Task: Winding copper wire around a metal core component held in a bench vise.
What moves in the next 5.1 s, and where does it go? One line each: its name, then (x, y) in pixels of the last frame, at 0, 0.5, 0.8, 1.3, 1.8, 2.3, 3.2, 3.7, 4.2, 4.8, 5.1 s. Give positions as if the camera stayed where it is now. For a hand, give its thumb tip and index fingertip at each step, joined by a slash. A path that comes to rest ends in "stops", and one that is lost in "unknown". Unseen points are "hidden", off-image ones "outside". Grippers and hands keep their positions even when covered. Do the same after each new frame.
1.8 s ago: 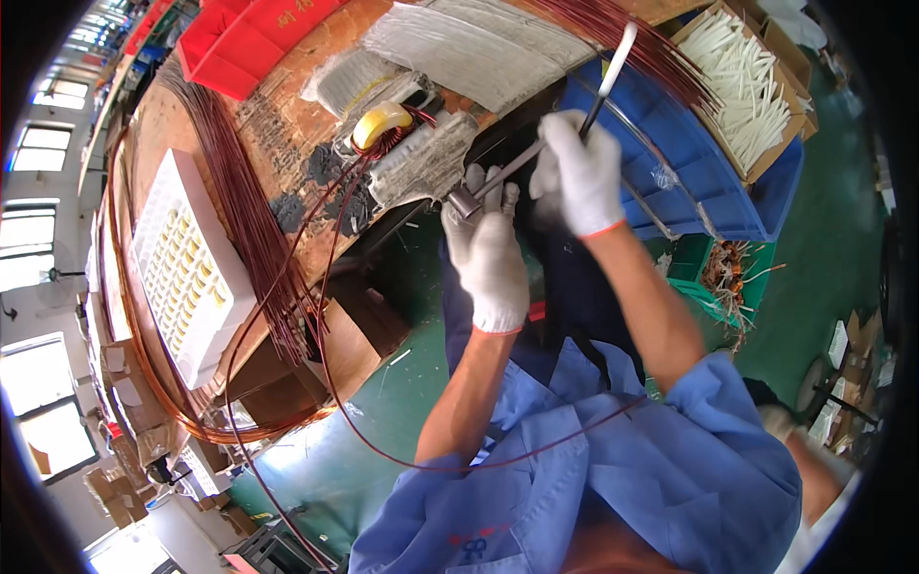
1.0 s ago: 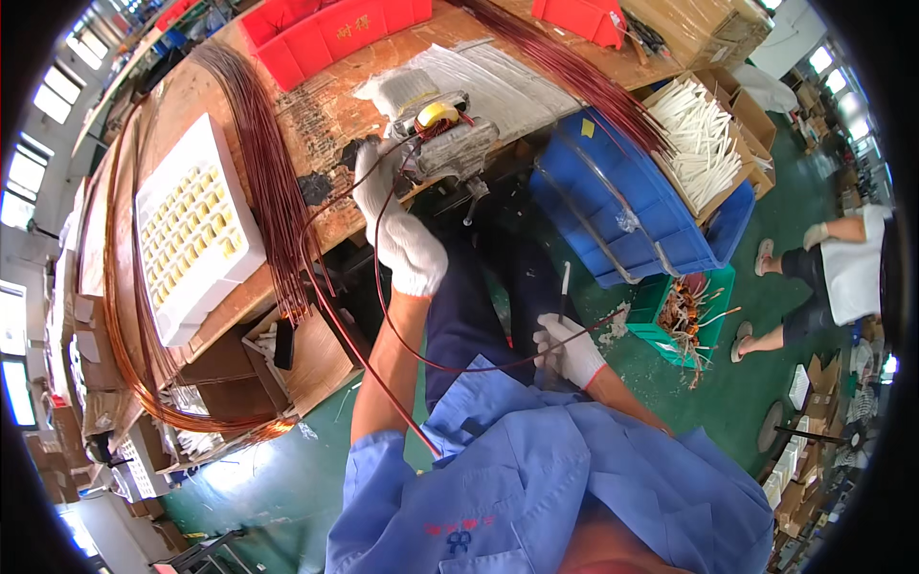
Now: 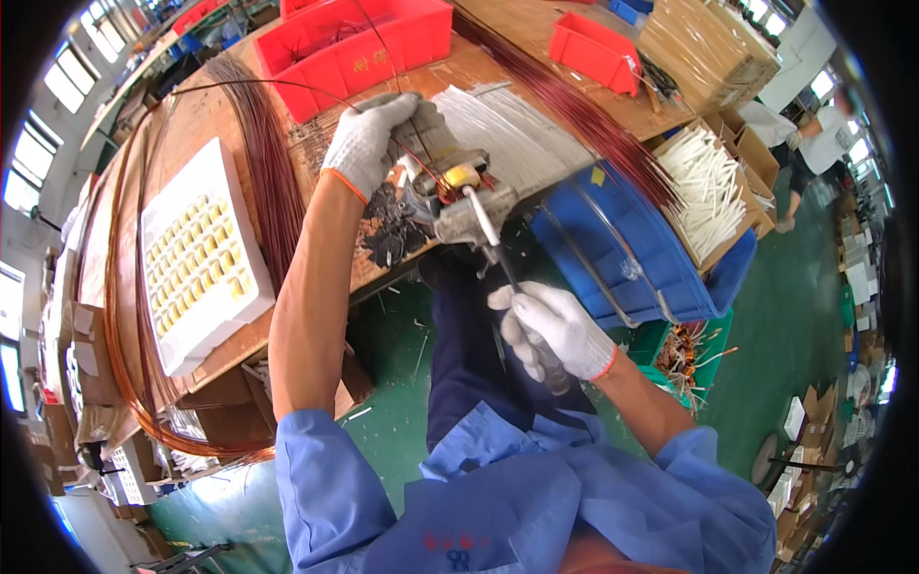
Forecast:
hook tool with white tip: (504, 261) (496, 244) (514, 300) (557, 406) (470, 228) (494, 256) (471, 266) (460, 217) (524, 377) (538, 352) (462, 240)
long reddish copper wire: (337, 99) (398, 83) (371, 87) (394, 126) (412, 155) (413, 151) (416, 141) (408, 101) (491, 229) (328, 101) (423, 154)
left hand: (406, 96)/(420, 96) (456, 110)/(441, 117) (437, 119)/(391, 114) (428, 138)/(416, 113) (402, 48)/(408, 77) (474, 117)/(429, 97) (413, 90)/(407, 98) (425, 116)/(422, 128) (471, 108)/(441, 105) (476, 155)/(501, 134) (425, 115)/(416, 124)
right hand: (520, 300)/(498, 304) (503, 287)/(517, 283) (522, 342)/(526, 350) (559, 452)/(561, 448) (480, 265)/(471, 279) (498, 315)/(501, 330) (471, 307)/(469, 328) (467, 255)/(452, 281) (549, 373)/(547, 401) (540, 385)/(543, 401) (467, 273)/(453, 303)

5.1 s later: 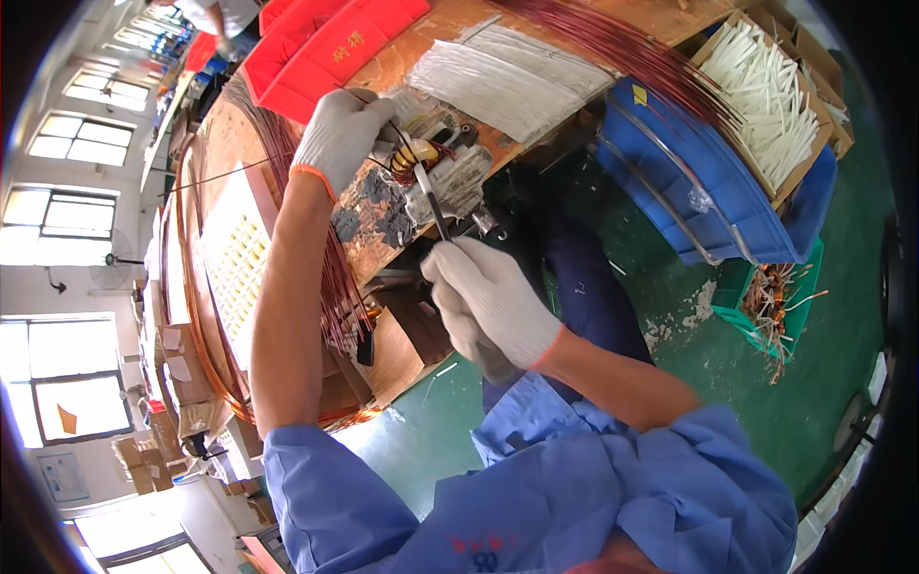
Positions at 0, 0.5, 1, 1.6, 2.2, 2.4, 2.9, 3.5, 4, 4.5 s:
hook tool with white tip: (438, 218) (451, 215) (555, 328) (458, 194) (524, 310) (621, 429) (523, 296) (475, 227) (585, 407) (444, 209)
long reddish copper wire: (398, 132) (376, 99) (363, 149) (450, 174) (445, 204) (512, 255) (368, 130) (349, 82) (517, 289) (344, 93)
left hand: (383, 95)/(385, 103) (421, 102)/(388, 117) (321, 140)/(309, 134) (392, 34)/(394, 50) (363, 97)/(336, 98) (388, 175)/(370, 154) (330, 94)/(337, 89) (418, 88)/(382, 95) (453, 204)/(475, 173) (384, 97)/(393, 111)
right hand: (446, 253)/(441, 284) (466, 257)/(463, 288) (565, 373)/(561, 386) (473, 244)/(482, 252) (539, 369)/(550, 376) (615, 480)/(614, 481) (537, 350)/(538, 354) (486, 268)/(490, 282) (596, 453)/(593, 457) (461, 251)/(453, 275)

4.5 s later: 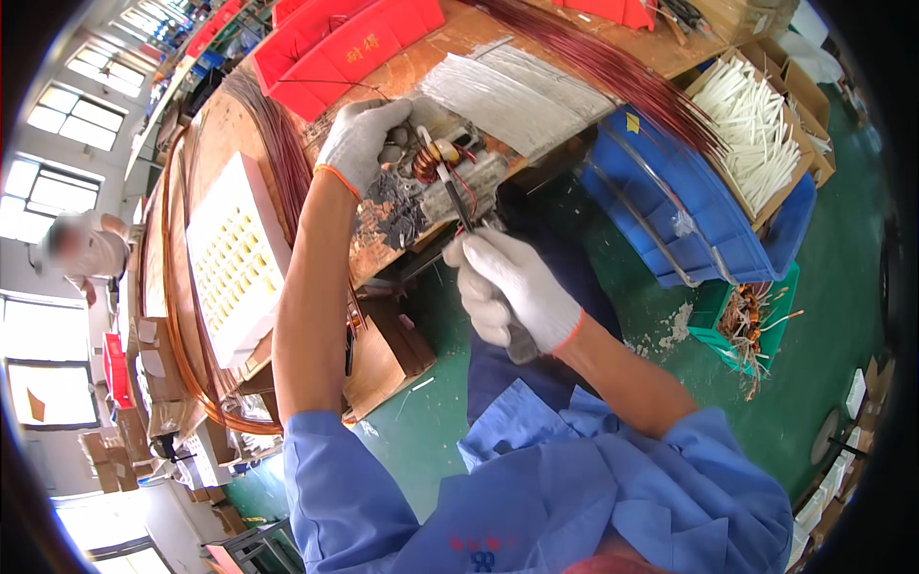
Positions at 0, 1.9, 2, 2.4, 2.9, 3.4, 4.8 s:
hook tool with white tip: (459, 208) (493, 255) (502, 277) (518, 264) (588, 131) (566, 152) (538, 66)
long reddish copper wire: (366, 89) (416, 97) (420, 108) (468, 218) (475, 205) (458, 259) hidden
metal vise handle: (498, 237) (498, 237) (498, 237) (498, 237) (519, 207) (510, 218) (519, 213)
left hand: (405, 99)/(410, 113) (447, 109)/(422, 120) (440, 110)/(422, 122) (445, 113)/(433, 133) (482, 139)/(437, 139) (491, 136)/(455, 139) (347, 121)/(348, 124)
right hand: (473, 250)/(463, 273) (519, 293)/(493, 319) (532, 312)/(504, 336) (521, 265)/(495, 275) (534, 168)/(542, 154) (514, 196)/(547, 149) (525, 103)/(532, 106)

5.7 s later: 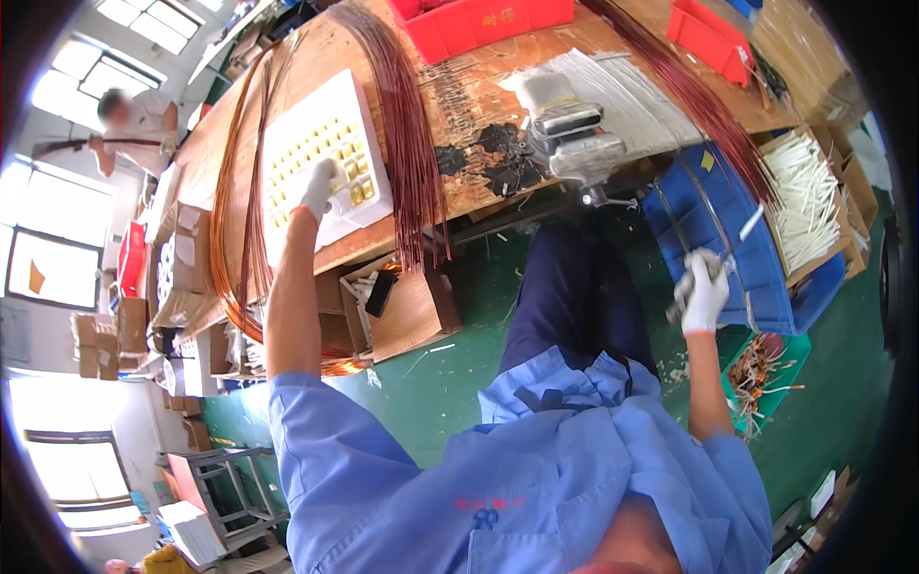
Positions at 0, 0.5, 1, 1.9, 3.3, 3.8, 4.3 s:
hook tool with white tip: (729, 253) (685, 240) (662, 229) (623, 211) (722, 230) (705, 277) (684, 306)
long reddish copper wire: hidden hidden hidden hidden (685, 207) (594, 210) (606, 234)
left hand: (333, 160)/(334, 170) (560, 123)/(554, 111) (555, 128)/(558, 121) (527, 159)/(521, 146) (405, 147)/(403, 164) (638, 263)/(649, 243) (654, 280)/(658, 275)
right hand: (699, 257)/(698, 256) (657, 269)/(661, 248) (510, 377)/(503, 374) (617, 235)/(608, 231) (699, 261)/(689, 255) (676, 292)/(666, 294) (665, 323)/(652, 326)

